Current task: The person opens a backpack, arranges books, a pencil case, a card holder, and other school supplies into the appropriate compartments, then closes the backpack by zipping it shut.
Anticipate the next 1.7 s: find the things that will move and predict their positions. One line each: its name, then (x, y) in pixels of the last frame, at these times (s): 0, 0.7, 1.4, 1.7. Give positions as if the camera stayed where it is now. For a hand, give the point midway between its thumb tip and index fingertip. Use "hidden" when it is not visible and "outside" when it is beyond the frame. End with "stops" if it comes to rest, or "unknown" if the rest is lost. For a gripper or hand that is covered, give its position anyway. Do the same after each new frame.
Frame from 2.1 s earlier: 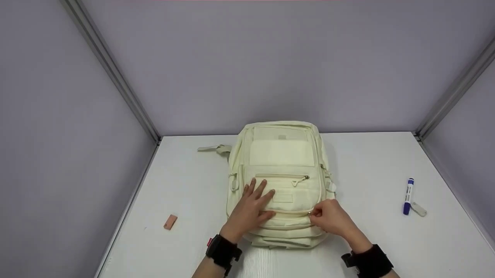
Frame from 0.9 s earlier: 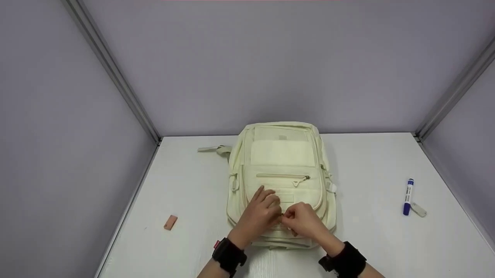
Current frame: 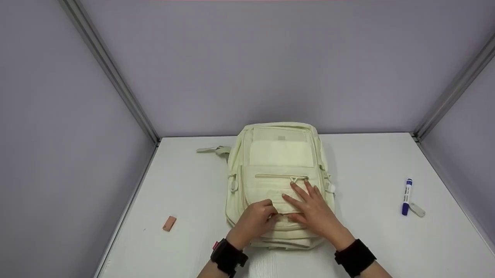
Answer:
left hand: (278, 217) (261, 216) (240, 202) (237, 194)

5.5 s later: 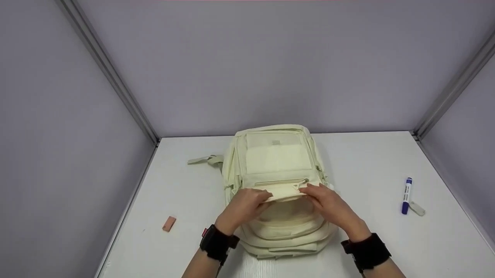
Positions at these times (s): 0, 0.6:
left hand: (269, 203) (260, 185)
right hand: (301, 195) (304, 183)

